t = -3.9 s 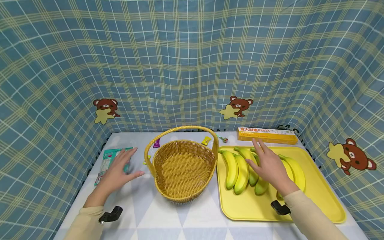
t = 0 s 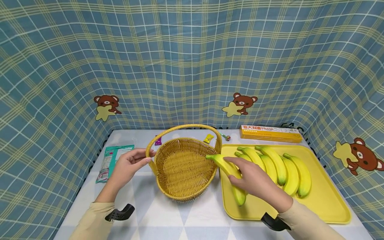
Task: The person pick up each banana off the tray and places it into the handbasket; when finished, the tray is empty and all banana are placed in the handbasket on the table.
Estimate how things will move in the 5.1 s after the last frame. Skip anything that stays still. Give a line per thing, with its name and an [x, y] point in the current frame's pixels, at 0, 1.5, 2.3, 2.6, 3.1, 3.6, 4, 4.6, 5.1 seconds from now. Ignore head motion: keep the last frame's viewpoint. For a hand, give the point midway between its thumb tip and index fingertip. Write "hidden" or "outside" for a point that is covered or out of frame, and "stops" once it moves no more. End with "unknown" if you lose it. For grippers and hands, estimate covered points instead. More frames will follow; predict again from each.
yellow banana: [233, 173] [182, 170] [179, 173] stops
yellow banana: [245, 159] [245, 159] [245, 159] [245, 159] [245, 159] [245, 159] [247, 170] [241, 170] [244, 170]
right hand: [224, 167] [174, 163] [172, 167] [174, 166] [191, 167] [225, 167] [244, 169] [237, 166] [240, 167]

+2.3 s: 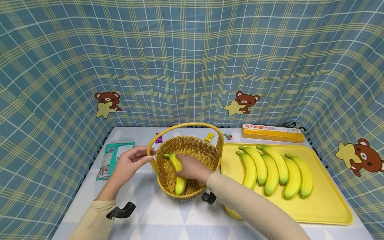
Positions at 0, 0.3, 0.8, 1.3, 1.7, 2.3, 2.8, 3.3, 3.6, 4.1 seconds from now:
yellow banana: [250, 171] [250, 171] [250, 171] [250, 171] [251, 171] [244, 170] [247, 170] [252, 173] [239, 171] [214, 160]
right hand: [173, 165] [175, 165] [192, 166] [226, 167] [246, 168] [239, 166] [242, 166] [244, 170] [233, 168] [208, 157]

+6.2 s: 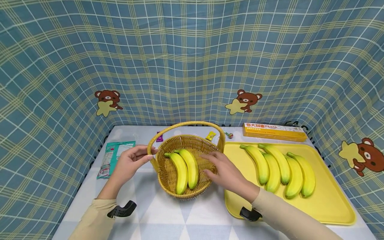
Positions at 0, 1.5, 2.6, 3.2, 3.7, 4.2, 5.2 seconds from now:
yellow banana: [262, 163] [255, 165] [252, 175] [218, 164] [203, 156] [202, 162] [203, 162]
right hand: [201, 163] [248, 160] [242, 168] [211, 158] [197, 150] [196, 157] [210, 163]

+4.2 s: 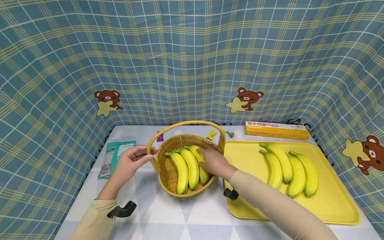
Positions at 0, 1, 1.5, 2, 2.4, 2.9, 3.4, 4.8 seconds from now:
yellow banana: [275, 170] [275, 170] [275, 170] [275, 172] [268, 171] [266, 169] [248, 170] [179, 169]
right hand: [196, 157] [211, 163] [246, 163] [272, 166] [264, 167] [261, 165] [242, 166] [172, 164]

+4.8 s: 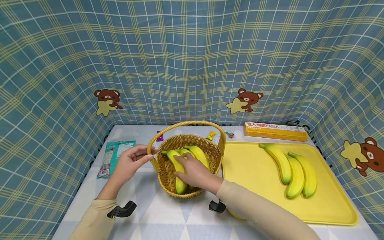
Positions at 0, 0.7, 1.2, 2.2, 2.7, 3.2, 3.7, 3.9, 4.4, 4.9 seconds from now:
yellow banana: [283, 161] [283, 161] [283, 161] [281, 161] [273, 163] [270, 166] [255, 175] [242, 172] [207, 160] [194, 161]
right hand: [172, 164] [183, 163] [213, 163] [273, 153] [270, 157] [264, 159] [245, 168] [233, 165] [201, 153] [187, 155]

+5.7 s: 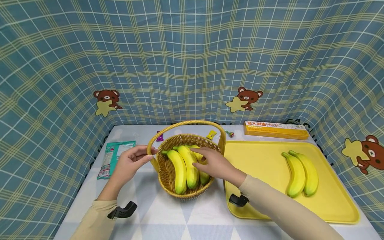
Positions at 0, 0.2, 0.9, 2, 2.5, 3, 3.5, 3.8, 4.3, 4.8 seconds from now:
yellow banana: [298, 174] [298, 174] [298, 174] [282, 171] [278, 171] [268, 173] [238, 168] [218, 160] [204, 155] [200, 157]
right hand: [190, 157] [197, 158] [256, 159] [278, 166] [273, 165] [260, 166] [231, 161] [213, 155] [199, 149] [196, 152]

